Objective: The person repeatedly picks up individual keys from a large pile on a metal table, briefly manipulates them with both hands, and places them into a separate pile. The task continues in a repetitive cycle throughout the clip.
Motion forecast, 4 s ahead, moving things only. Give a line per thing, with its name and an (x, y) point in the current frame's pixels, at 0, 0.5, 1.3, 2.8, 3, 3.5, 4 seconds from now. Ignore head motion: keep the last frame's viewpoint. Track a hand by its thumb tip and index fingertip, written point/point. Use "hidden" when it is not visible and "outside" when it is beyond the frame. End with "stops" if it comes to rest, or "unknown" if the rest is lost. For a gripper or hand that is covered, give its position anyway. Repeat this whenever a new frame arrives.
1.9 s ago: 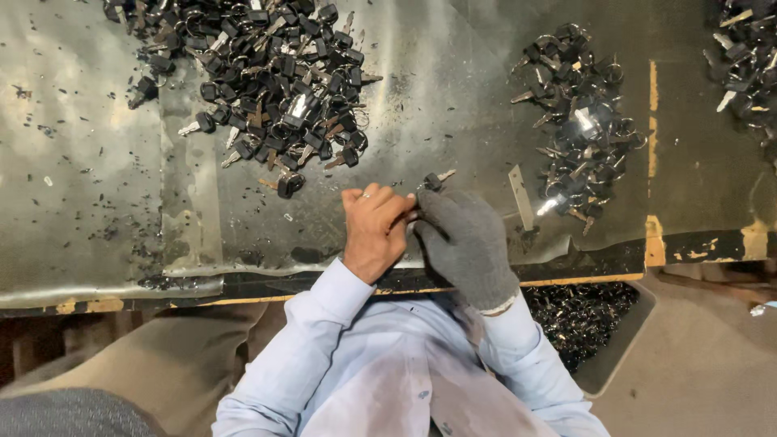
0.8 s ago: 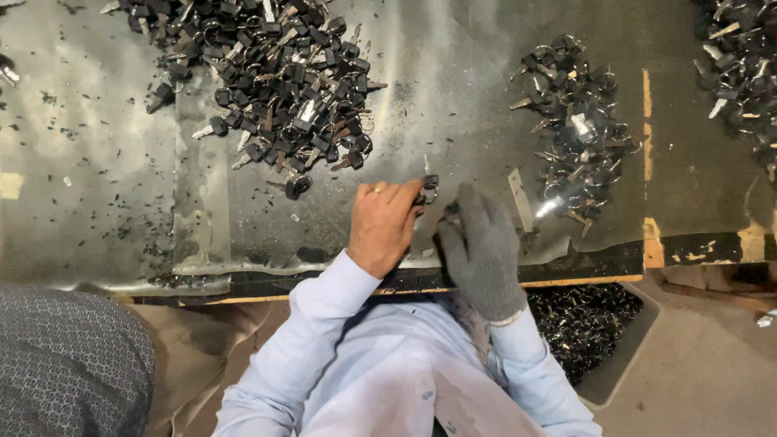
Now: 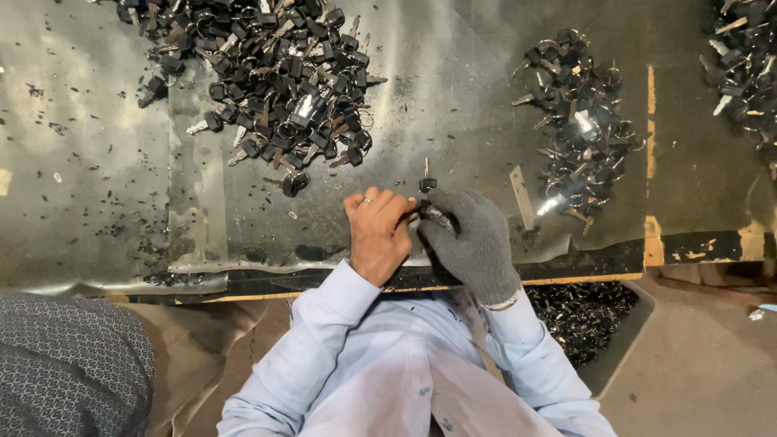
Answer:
black-headed keys on a ring: (425, 193) (424, 189) (422, 192) (365, 83) stops
black-headed keys on a ring: (535, 97) (535, 97) (535, 97) (438, 198) (434, 199) (433, 192) (431, 185)
small metal trimming knife: (437, 217) (439, 216) hidden (447, 246) (451, 225) (448, 226) hidden
left hand: (404, 216)/(412, 210) (408, 210)/(410, 196) (403, 220)/(401, 188) (426, 214)/(426, 194) (412, 220)/(422, 209) (417, 213)/(419, 205) (412, 207)/(422, 192)
right hand: (427, 218)/(433, 193) (425, 218)/(433, 193) (423, 224)/(425, 200) (443, 245)/(456, 215) (440, 226)/(451, 204) (438, 223)/(445, 201) (423, 210)/(426, 191)

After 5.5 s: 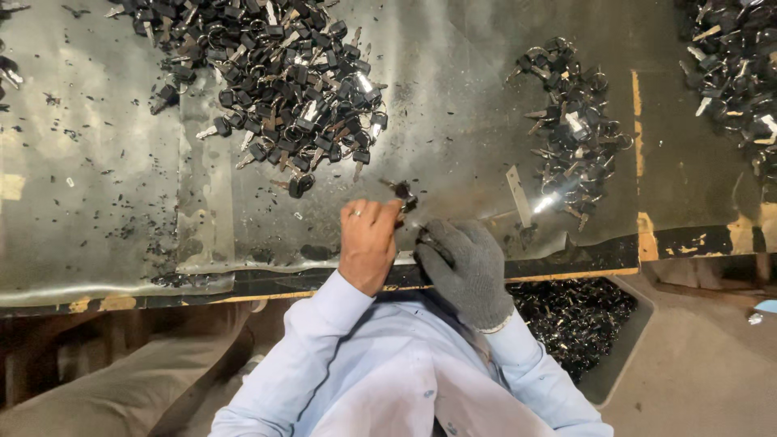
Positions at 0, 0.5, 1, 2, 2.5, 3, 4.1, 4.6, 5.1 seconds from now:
black-headed keys on a ring: (529, 64) (529, 64) (529, 64) (425, 263) (427, 193) (427, 194) (440, 261) (424, 192) (423, 197)
small metal trimming knife: (431, 242) (468, 243) (501, 244) (455, 261) (456, 230) (441, 218) (474, 247) (444, 248) (428, 224)
left hand: (392, 222)/(401, 201) (398, 243)/(402, 214) (426, 93)/(432, 82) (425, 284)/(440, 269) (418, 215)/(423, 208) (417, 218)/(421, 209) (447, 287)/(436, 272) (414, 214)/(414, 199) (404, 224)/(415, 217)
right hand: (425, 248)/(431, 225) (410, 236)/(410, 217) (481, 264)/(502, 213) (436, 264)/(440, 223) (444, 230)/(458, 207) (434, 219)/(432, 199) (453, 259)/(468, 213) (436, 249)/(449, 218) (423, 225)/(424, 205)

